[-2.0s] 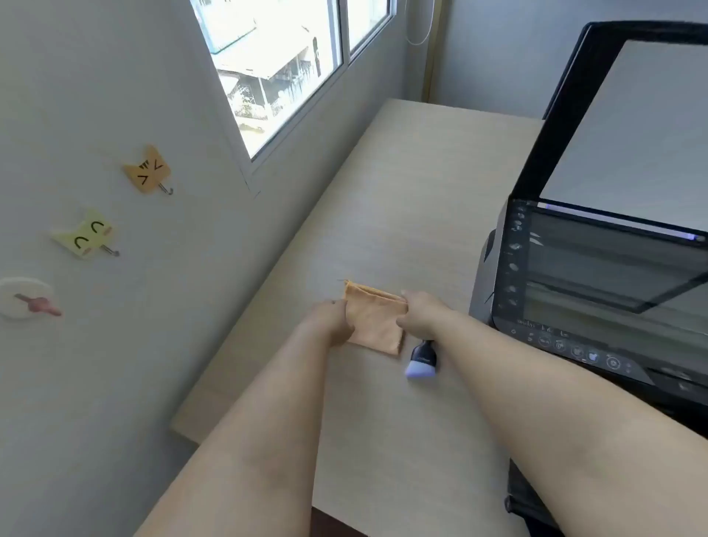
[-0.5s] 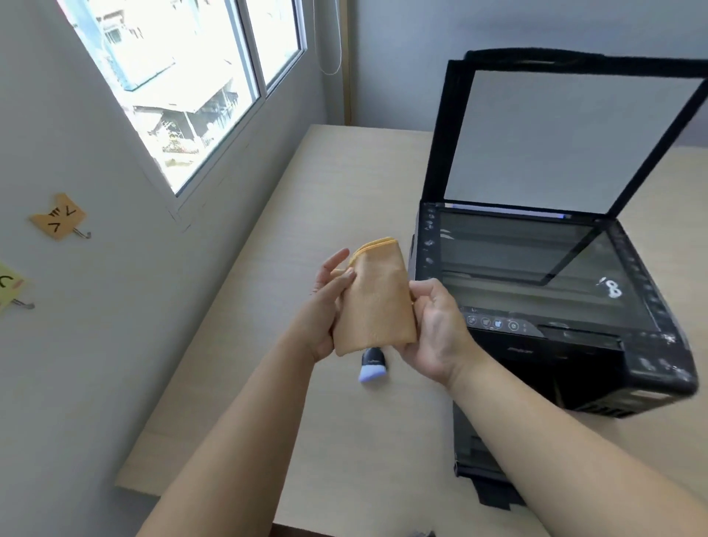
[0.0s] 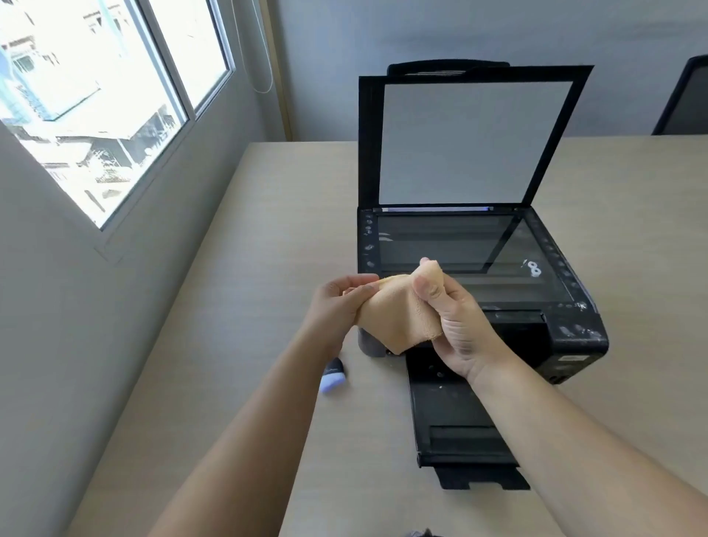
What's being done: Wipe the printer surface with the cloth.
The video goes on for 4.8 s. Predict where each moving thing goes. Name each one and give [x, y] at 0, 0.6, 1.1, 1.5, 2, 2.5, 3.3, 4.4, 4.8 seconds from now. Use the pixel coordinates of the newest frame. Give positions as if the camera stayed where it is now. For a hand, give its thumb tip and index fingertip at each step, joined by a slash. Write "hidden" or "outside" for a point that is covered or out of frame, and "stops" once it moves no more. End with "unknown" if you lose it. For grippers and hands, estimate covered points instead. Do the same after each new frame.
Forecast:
orange cleaning cloth: [400, 311] [505, 305] [454, 305] [455, 308] [454, 310] [475, 314] [436, 322] [386, 253] [390, 260]
left hand: [379, 287]/[380, 283] [363, 300]/[361, 282] [354, 295]/[354, 273] [345, 304]/[357, 279] [350, 297]/[359, 278] [349, 298]/[357, 279] [346, 299]/[357, 281] [358, 268]/[360, 257] [357, 267]/[359, 256]
right hand: [417, 274]/[406, 267] [434, 297]/[434, 293] [404, 314]/[389, 309] [408, 312]/[379, 305] [405, 307]/[381, 297] [426, 303]/[408, 300] [381, 326]/[371, 313] [368, 222]/[361, 223] [370, 226]/[366, 226]

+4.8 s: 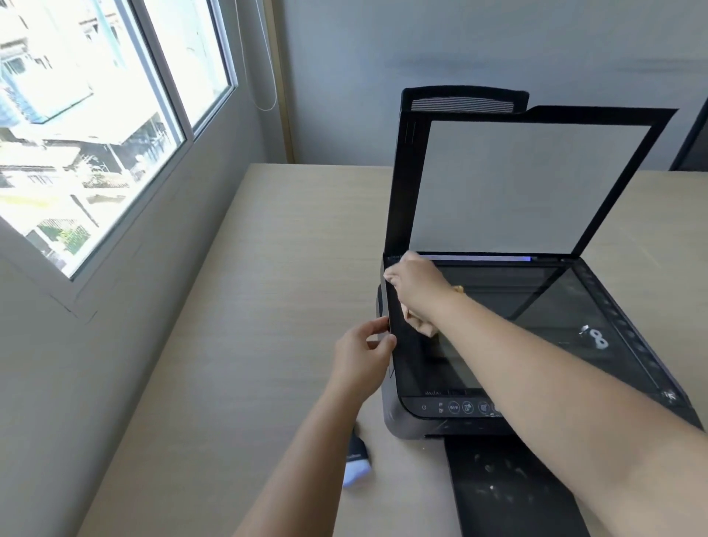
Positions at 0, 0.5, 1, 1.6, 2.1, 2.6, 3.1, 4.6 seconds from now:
orange cleaning cloth: [423, 319] [416, 302] [443, 278] [468, 423] [601, 441] [639, 431] [687, 463] [679, 493]
left hand: [390, 335]/[390, 318] [391, 334]/[389, 319] [390, 333]/[391, 318] [385, 346]/[393, 327] [402, 355]/[419, 324] [484, 384]/[503, 360] [510, 379]/[522, 359] [544, 391]/[556, 372]
right hand: [400, 277]/[393, 277] [400, 260]/[395, 262] [400, 264]/[396, 258] [413, 363]/[419, 384] [543, 399]/[542, 403] [601, 403]/[577, 382] [602, 426]/[562, 396] [693, 460]/[690, 445]

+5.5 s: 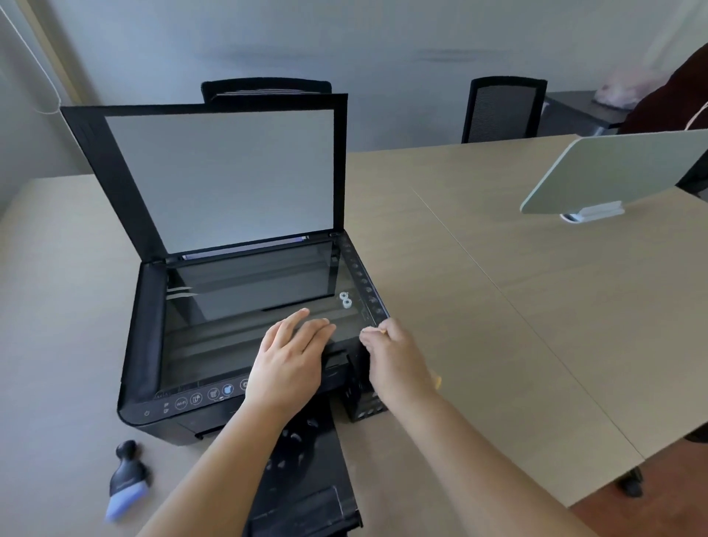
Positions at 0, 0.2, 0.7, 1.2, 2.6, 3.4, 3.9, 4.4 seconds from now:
orange cleaning cloth: [431, 381] [409, 370] [400, 351] [405, 366] [371, 268] [373, 280] [421, 367] [437, 351]
left hand: [307, 347]/[325, 326] [309, 340]/[320, 311] [293, 341]/[305, 302] [292, 338]/[303, 302] [354, 318]/[343, 294] [353, 317]/[342, 293] [350, 320]/[340, 295] [302, 405]/[289, 369]
right hand: [372, 346]/[363, 345] [345, 359]/[328, 354] [339, 350]/[320, 346] [382, 339]/[380, 343] [363, 245]/[360, 248] [363, 254]/[359, 261] [391, 319]/[380, 325] [373, 358]/[366, 351]

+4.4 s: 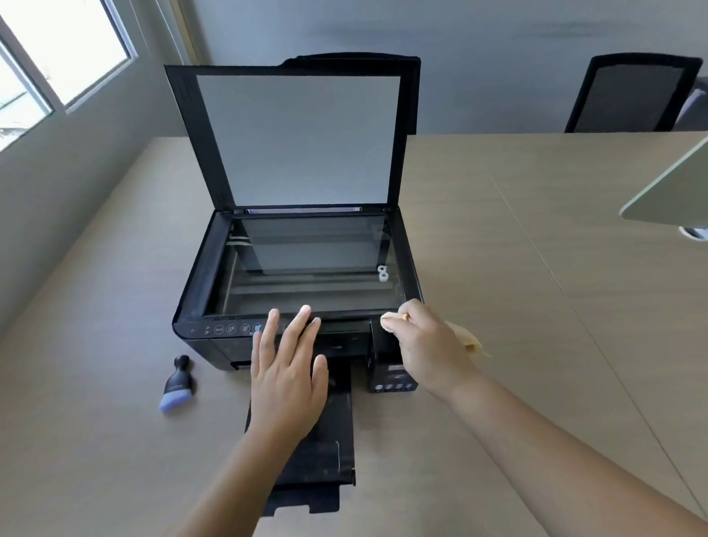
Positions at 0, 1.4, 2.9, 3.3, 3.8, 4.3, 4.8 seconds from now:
orange cleaning cloth: [461, 339] [307, 364] [217, 326] [242, 356] [271, 363] [304, 364] [315, 357]
left hand: [315, 356]/[312, 323] [230, 427]/[231, 402] [212, 414]/[231, 413] [173, 375]/[186, 360] [215, 291]/[231, 289] [240, 292]/[253, 294] [243, 299]/[256, 300]
right hand: [393, 331]/[388, 323] [298, 310]/[288, 301] [165, 336]/[157, 338] [198, 344]/[191, 329] [291, 352]/[298, 344] [338, 356]/[347, 352] [349, 345]/[354, 341]

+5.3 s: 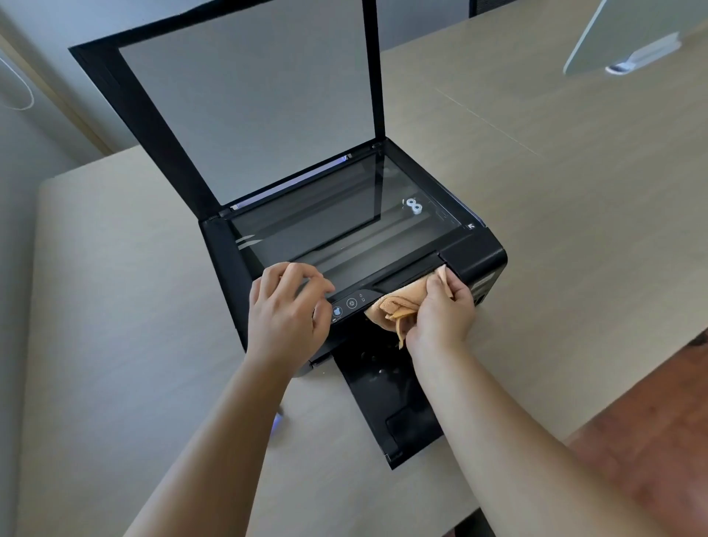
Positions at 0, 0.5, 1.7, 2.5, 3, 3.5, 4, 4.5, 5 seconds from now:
orange cleaning cloth: [403, 307] [375, 334] [299, 380] [299, 344] [330, 338] [301, 351] [296, 333] [292, 321] [277, 357]
left hand: [313, 291]/[324, 288] [316, 294]/[325, 292] [295, 281]/[309, 283] [175, 363]/[182, 349] [194, 429]/[199, 418] [208, 434]/[216, 417] [234, 448]/[210, 422] stops
right hand: [433, 278]/[441, 269] [395, 308]/[395, 302] [315, 355]/[321, 343] [238, 381]/[234, 372] [298, 384]/[310, 382] [285, 387]/[287, 379] [262, 374]/[266, 362] [256, 362]/[258, 351] [272, 373]/[257, 372]

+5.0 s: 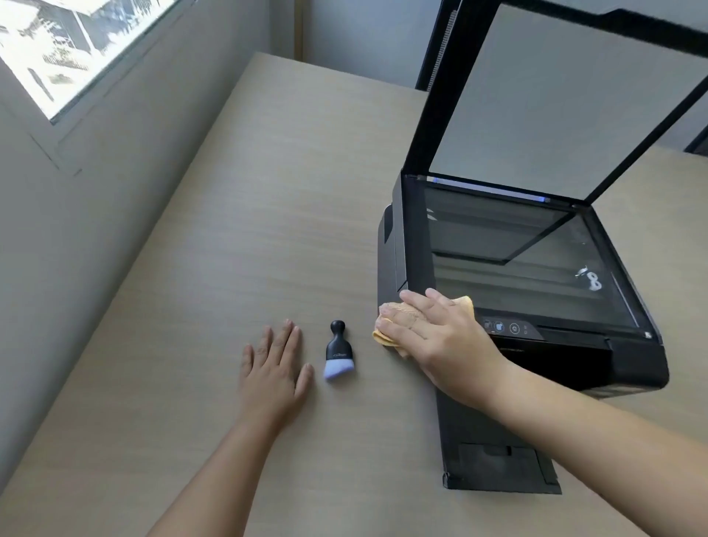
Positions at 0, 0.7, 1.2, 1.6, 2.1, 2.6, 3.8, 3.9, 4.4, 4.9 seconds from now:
orange cleaning cloth: [420, 322] [432, 313] [671, 389] [620, 386] [591, 392] [619, 387] [488, 372] [472, 376] [459, 375] [480, 387]
left hand: [305, 365]/[294, 328] [371, 325]/[360, 283] [508, 314]/[495, 303] [503, 301]/[481, 289] [501, 301]/[479, 294] [501, 301]/[480, 293] [454, 375]/[463, 374] [434, 388]/[446, 386] [428, 430]/[454, 436] [401, 434]/[422, 429]
right hand: [411, 332]/[392, 321] [448, 318]/[424, 300] [699, 385]/[703, 369] [582, 376]/[565, 371] [564, 401]/[548, 375] [603, 391]/[584, 377] [468, 383]/[467, 353] [457, 395]/[447, 360] [440, 387]/[426, 356] [464, 396]/[449, 366]

